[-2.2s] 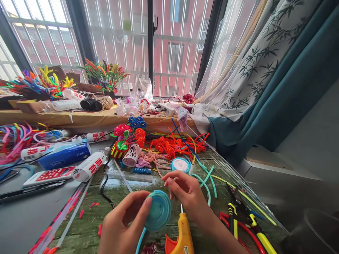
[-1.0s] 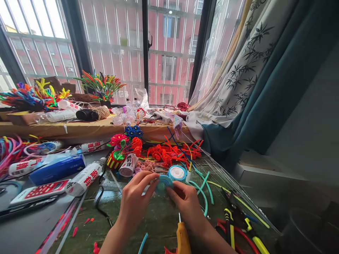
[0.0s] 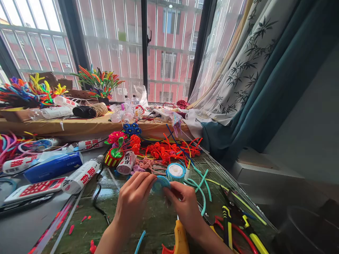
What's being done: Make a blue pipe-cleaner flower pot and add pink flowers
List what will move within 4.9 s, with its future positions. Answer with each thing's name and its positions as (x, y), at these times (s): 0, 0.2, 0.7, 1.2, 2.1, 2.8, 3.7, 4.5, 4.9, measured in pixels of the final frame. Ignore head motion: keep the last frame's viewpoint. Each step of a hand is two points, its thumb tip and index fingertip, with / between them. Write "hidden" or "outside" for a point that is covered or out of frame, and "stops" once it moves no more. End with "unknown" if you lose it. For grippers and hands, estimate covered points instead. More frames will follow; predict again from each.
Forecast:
blue coiled pipe-cleaner disc: (160, 184) (160, 184) (161, 185) (160, 186) (164, 188) (167, 193) (167, 194) (163, 191) (164, 189)
left hand: (154, 180)/(157, 178) (153, 179)/(157, 179) (153, 181)/(158, 178) (153, 178)/(156, 178) (158, 180)/(158, 184) (162, 184)/(162, 189) (160, 187)/(161, 192) (157, 183)/(156, 188) (157, 181)/(158, 185)
right hand: (162, 188)/(159, 196) (162, 188)/(161, 199) (163, 188)/(162, 199) (163, 187)/(161, 193) (166, 181)/(163, 189) (164, 184)/(163, 191) (163, 186)/(161, 194) (162, 188)/(161, 193) (164, 187)/(160, 191)

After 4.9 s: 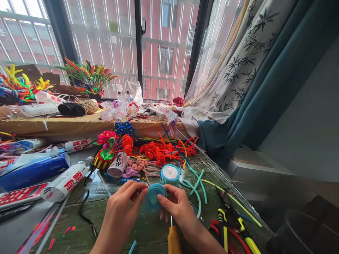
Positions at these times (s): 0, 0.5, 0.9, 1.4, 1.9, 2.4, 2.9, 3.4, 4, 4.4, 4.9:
blue coiled pipe-cleaner disc: (156, 197) (156, 197) (157, 194) (158, 202) (156, 189) (161, 185) (155, 185) (157, 186) (156, 193) (153, 201) (153, 202)
left hand: (149, 189)/(149, 192) (150, 190)/(149, 197) (145, 186)/(147, 192) (154, 196)/(152, 204) (145, 200)/(151, 196) (148, 194)/(151, 188) (152, 191)/(150, 191) (160, 195)/(155, 203) (160, 196)/(160, 194) (161, 199)/(159, 201) (162, 198)/(160, 202)
right hand: (156, 196)/(153, 198) (155, 199)/(153, 197) (157, 194)/(156, 194) (159, 191)/(160, 193) (163, 191)/(163, 184) (166, 187)/(165, 195) (166, 191)/(163, 191) (166, 189)/(165, 190) (162, 198)/(163, 196) (157, 206)/(160, 203) (158, 206)/(160, 204)

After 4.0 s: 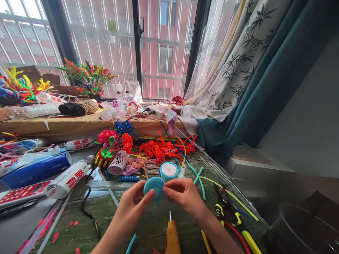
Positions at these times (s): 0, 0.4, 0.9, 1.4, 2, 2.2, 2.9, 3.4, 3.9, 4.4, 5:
blue coiled pipe-cleaner disc: (155, 189) (151, 197) (151, 197) (157, 193) (157, 193) (158, 192) (155, 185) (155, 183) (157, 186) (154, 183) (154, 183)
left hand: (158, 192)/(158, 190) (159, 194)/(157, 197) (160, 193)/(158, 198) (154, 190)/(153, 194) (143, 184)/(145, 179) (141, 184)/(142, 177) (154, 188)/(153, 191) (155, 189)/(154, 191) (155, 191)/(157, 194) (154, 188)/(152, 190) (154, 188)/(153, 190)
right hand: (159, 193)/(161, 192) (155, 201)/(158, 198) (156, 201)/(159, 200) (159, 195)/(159, 195) (161, 193)/(159, 203) (163, 192)/(159, 201) (159, 203)/(158, 203) (159, 196)/(159, 197) (159, 192)/(162, 197) (159, 200)/(159, 196) (161, 193)/(161, 202)

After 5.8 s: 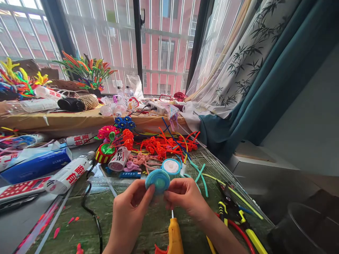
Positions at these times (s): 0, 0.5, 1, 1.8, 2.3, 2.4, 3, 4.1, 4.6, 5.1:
blue coiled pipe-cleaner disc: (158, 181) (159, 181) (157, 181) (160, 183) (156, 180) (157, 181) (158, 188) (158, 189) (163, 196) (162, 197)
left hand: (156, 188)/(155, 190) (159, 190)/(158, 194) (158, 187)/(155, 192) (160, 192)/(160, 197) (157, 186)/(154, 190) (157, 187)/(155, 191) (168, 194)/(164, 198) (169, 193)/(165, 202) (160, 187)/(158, 195) (160, 188)/(158, 196)
right hand: (160, 199)/(164, 196) (160, 191)/(167, 194) (159, 199)/(163, 194) (161, 190)/(169, 195) (161, 196)/(164, 196) (161, 195)/(165, 196) (164, 185)/(169, 191) (164, 189)/(162, 199) (169, 180)/(169, 200) (163, 194)/(165, 200)

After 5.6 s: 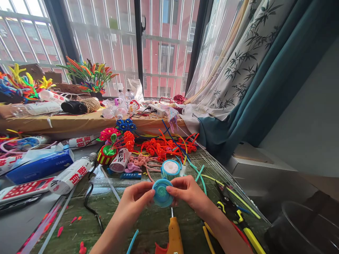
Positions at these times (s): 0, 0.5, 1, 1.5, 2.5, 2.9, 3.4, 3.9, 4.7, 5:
blue coiled pipe-cleaner disc: (163, 193) (161, 194) (160, 196) (160, 197) (164, 187) (171, 165) stops
left hand: (159, 191)/(160, 190) (159, 189)/(159, 191) (159, 187)/(158, 195) (160, 188)/(160, 195) (159, 178)/(159, 186) (168, 160)/(164, 167) (159, 171)/(167, 160) (157, 172)/(167, 159) (157, 172)/(164, 163) (162, 174)/(169, 161)
right hand: (164, 190)/(164, 196) (162, 197)/(163, 198) (161, 201)/(162, 200) (161, 197)/(163, 201) (170, 175)/(165, 187) (178, 169)/(178, 158) (173, 170)/(175, 158) stops

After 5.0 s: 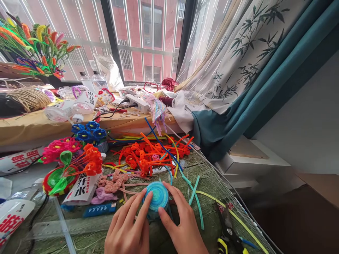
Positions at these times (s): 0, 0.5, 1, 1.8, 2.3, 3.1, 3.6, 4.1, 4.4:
left hand: (142, 214)/(152, 195) (138, 216)/(151, 193) (143, 225)/(165, 197) (143, 222)/(156, 195) (143, 221)/(157, 195) (142, 219)/(156, 196) (142, 220)/(157, 194) (136, 223)/(151, 202) (140, 225)/(158, 208)
right hand: (160, 207)/(162, 184) (166, 201)/(164, 183) (158, 212)/(163, 184) (167, 211)/(158, 189) (171, 211)/(157, 191) (169, 210)/(155, 191) (166, 213)/(154, 191) (167, 213)/(158, 197) (167, 217)/(154, 208)

